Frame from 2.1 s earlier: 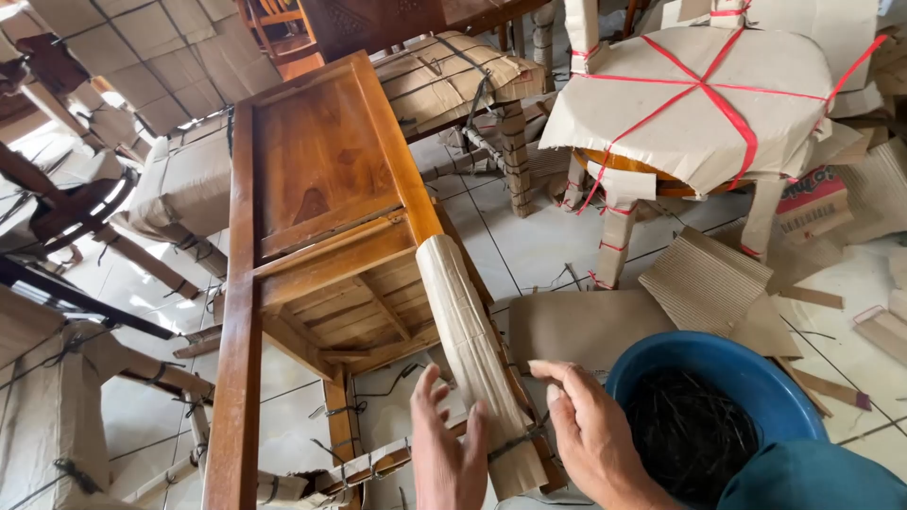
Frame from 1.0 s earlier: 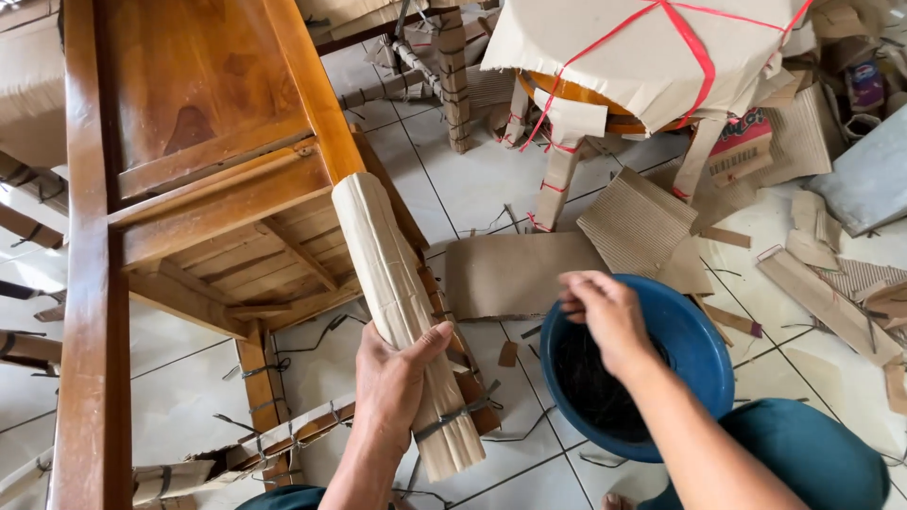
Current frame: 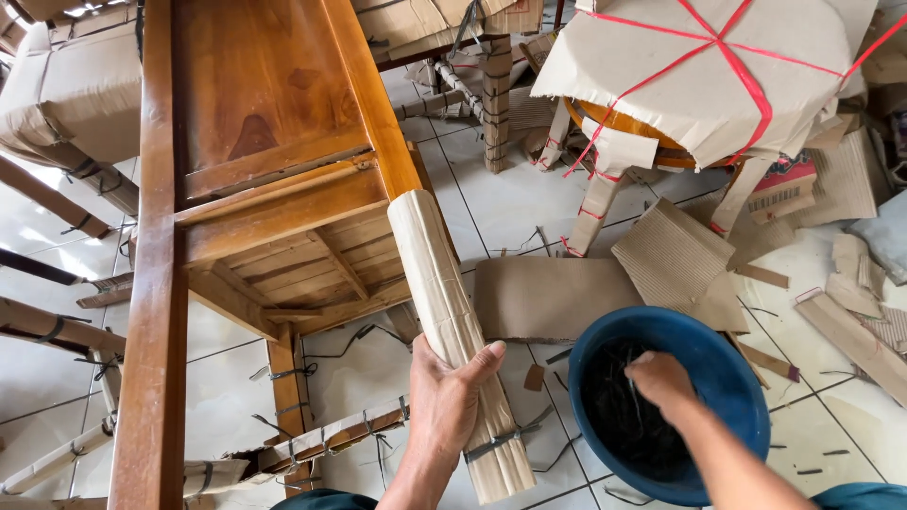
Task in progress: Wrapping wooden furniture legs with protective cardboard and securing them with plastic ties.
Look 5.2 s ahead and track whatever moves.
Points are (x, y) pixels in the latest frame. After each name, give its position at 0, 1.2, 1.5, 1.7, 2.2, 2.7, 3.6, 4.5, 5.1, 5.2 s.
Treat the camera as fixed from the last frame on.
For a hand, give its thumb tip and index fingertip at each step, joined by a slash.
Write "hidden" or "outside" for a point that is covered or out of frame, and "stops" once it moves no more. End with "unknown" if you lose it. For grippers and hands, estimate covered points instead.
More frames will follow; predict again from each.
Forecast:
thin black plastic tie: (632, 388) (627, 256) (517, 297) (507, 295) (488, 296) (495, 293) (469, 312) (426, 316) (465, 326) (461, 333)
left hand: (496, 350)/(460, 336) (461, 319)/(429, 281) (508, 315)/(503, 320) (476, 292)/(486, 323) (430, 291)/(453, 309) (396, 289)/(415, 305) (418, 306)/(446, 311) (386, 293)/(402, 294) (441, 343)/(441, 345) (439, 346)/(443, 346)
right hand: (629, 371)/(631, 376) (627, 250)/(607, 251) (536, 284)/(521, 295) (527, 272)/(487, 271) (507, 294)/(512, 333) (511, 282)/(513, 325) (470, 313)/(465, 327) (484, 293)/(482, 302) (472, 333)/(483, 350) (479, 323)/(489, 342)

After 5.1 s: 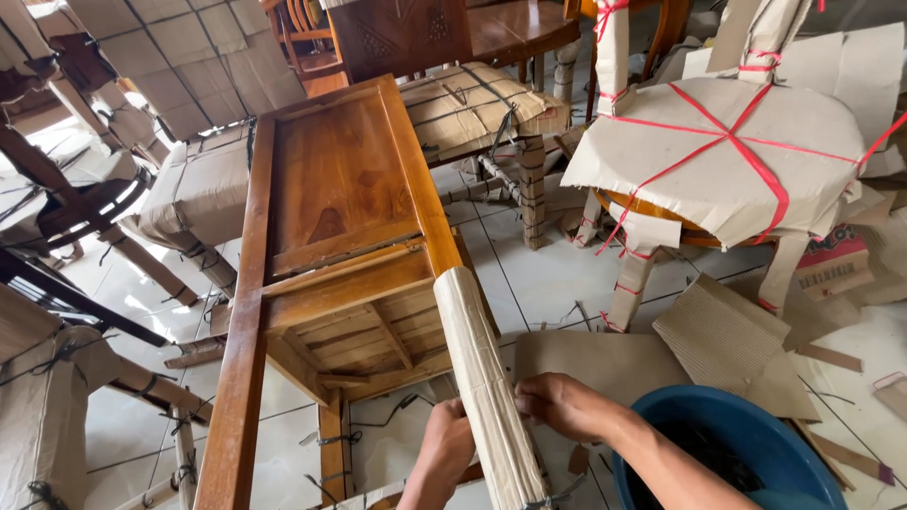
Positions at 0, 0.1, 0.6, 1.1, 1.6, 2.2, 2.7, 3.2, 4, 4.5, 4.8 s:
thin black plastic tie: (513, 397) (509, 403) (482, 355) (488, 351) (480, 366) (488, 363) (496, 349) (500, 342) (500, 328) (495, 319) (489, 334)
left hand: (490, 412)/(490, 414) (488, 414)/(492, 416) (465, 359)/(465, 385) (488, 336)/(495, 353) (451, 341)/(445, 333) (447, 362)/(501, 366) (504, 369)/(472, 344) (512, 374)/(470, 313) (496, 347)/(507, 372) stops
right hand: (520, 403)/(531, 421) (527, 394)/(537, 414) (506, 350)/(519, 372) (489, 353)/(499, 371) (495, 324)/(502, 344) (522, 310)/(523, 321) (512, 317)/(513, 338) (511, 311)/(513, 330) (540, 280)/(534, 265) (522, 324)/(535, 302) (498, 334)/(494, 339)

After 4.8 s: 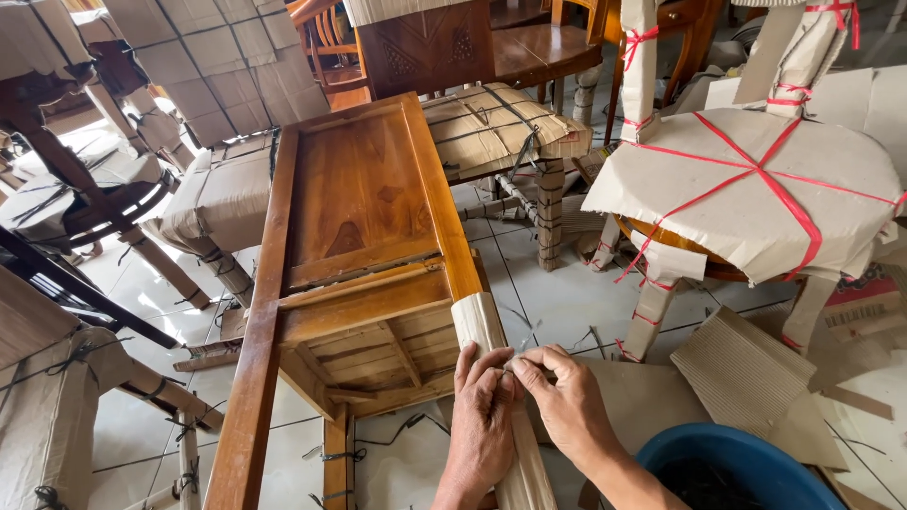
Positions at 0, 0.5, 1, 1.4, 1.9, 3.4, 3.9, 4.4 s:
thin black plastic tie: (510, 367) (509, 369) (515, 367) (509, 373) (513, 378) (507, 397) (522, 395) (517, 394)
left hand: (511, 379)/(521, 404) (507, 391)/(521, 391) (513, 391)/(517, 394) (510, 389)/(511, 387) (528, 412)/(519, 391) (469, 387)/(472, 407) (506, 368)/(512, 377) (498, 367)/(507, 364)
right hand: (519, 368)/(515, 372) (516, 379)/(517, 374) (528, 373)/(526, 371) (520, 384)/(517, 382) (524, 377)/(517, 383) (539, 368)/(546, 378) (541, 369)/(545, 378) (550, 373)/(553, 390)

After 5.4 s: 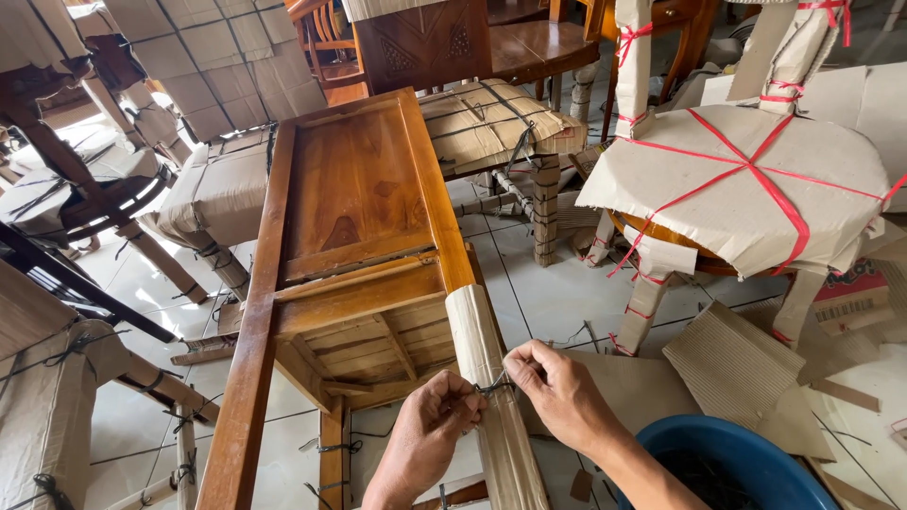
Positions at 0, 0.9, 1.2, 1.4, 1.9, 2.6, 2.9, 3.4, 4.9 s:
thin black plastic tie: (495, 385) (509, 376) (513, 375) (512, 379) (513, 377) (512, 391) (514, 383) (517, 383) (523, 390)
left hand: (474, 402)/(477, 406) (498, 386)/(490, 394) (493, 380)/(488, 385) (493, 382)/(489, 386) (496, 385)/(490, 390) (499, 361)/(491, 369) (495, 361)/(488, 364) (497, 362)/(490, 365) (516, 373)/(522, 389)
right hand: (509, 367)/(512, 374) (531, 355)/(540, 361) (532, 356)/(529, 366) (526, 369)/(535, 381) (530, 369)/(531, 368) (522, 402)/(522, 421) (554, 405)/(560, 430) (541, 387)/(537, 412) (525, 401)/(524, 425)

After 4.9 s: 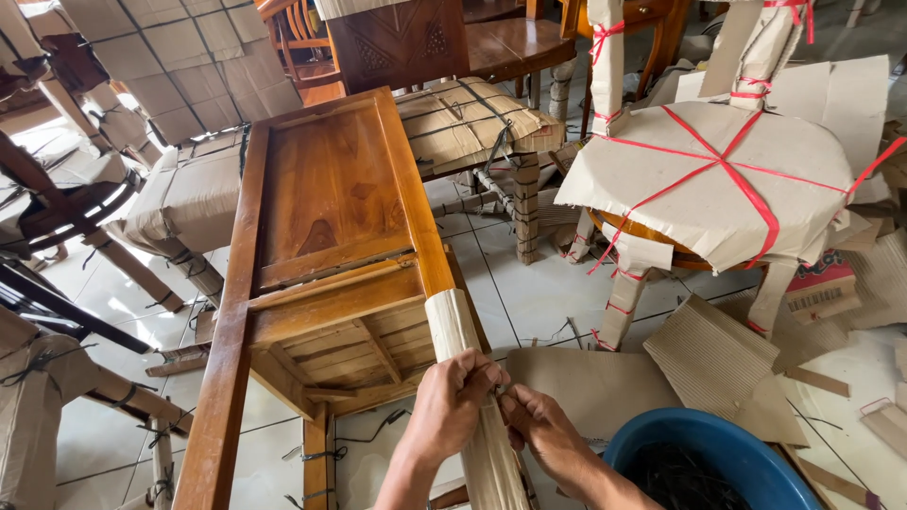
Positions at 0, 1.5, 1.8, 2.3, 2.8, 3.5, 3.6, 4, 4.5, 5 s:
thin black plastic tie: (499, 388) (480, 385) (485, 390) (487, 391) (488, 374) (471, 345) (468, 349) (460, 358) (469, 364) (491, 346)
left hand: (491, 371)/(497, 388) (386, 339)/(375, 325) (338, 356)/(332, 345) (469, 412)/(478, 385) (486, 407)/(485, 386) (406, 359)/(416, 378) (402, 359)/(413, 378) (467, 402)/(472, 400) (451, 413)/(453, 415) (483, 359)/(490, 351)
right hand: (502, 398)/(501, 423) (550, 362)/(548, 389) (554, 360)/(551, 386) (551, 355)/(538, 381) (556, 349)/(553, 365) (549, 344)/(538, 363) (545, 347)/(535, 370) (502, 389)/(481, 386) (493, 378)/(497, 405) (503, 339)/(515, 347)

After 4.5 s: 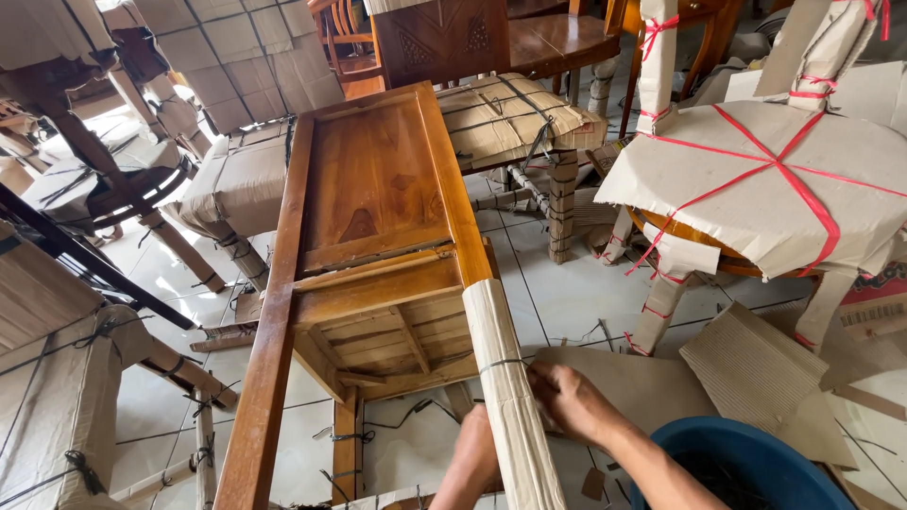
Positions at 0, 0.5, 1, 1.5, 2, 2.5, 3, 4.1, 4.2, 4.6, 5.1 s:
thin black plastic tie: (505, 361) (531, 343) (530, 340) (519, 339) (508, 348) (504, 352) (503, 346) (506, 355) stops
left hand: (485, 408)/(486, 411) (523, 355)/(530, 348) (517, 352)/(523, 350) (512, 331)/(522, 354) (504, 339)/(510, 342) (491, 361)/(499, 342) (494, 353)/(494, 343) (456, 360)/(456, 392) (423, 347)/(444, 352) (442, 336)/(455, 357) (470, 337)/(478, 364)
right hand: (529, 376)/(532, 403) (543, 337)/(555, 346) (536, 314)/(551, 333) (533, 313)/(530, 306) (521, 360)/(536, 371) (524, 331)/(528, 347) (520, 334)/(503, 325) (542, 320)/(538, 340) (536, 323)/(537, 339) (564, 310)/(563, 319) (548, 296)/(550, 325)

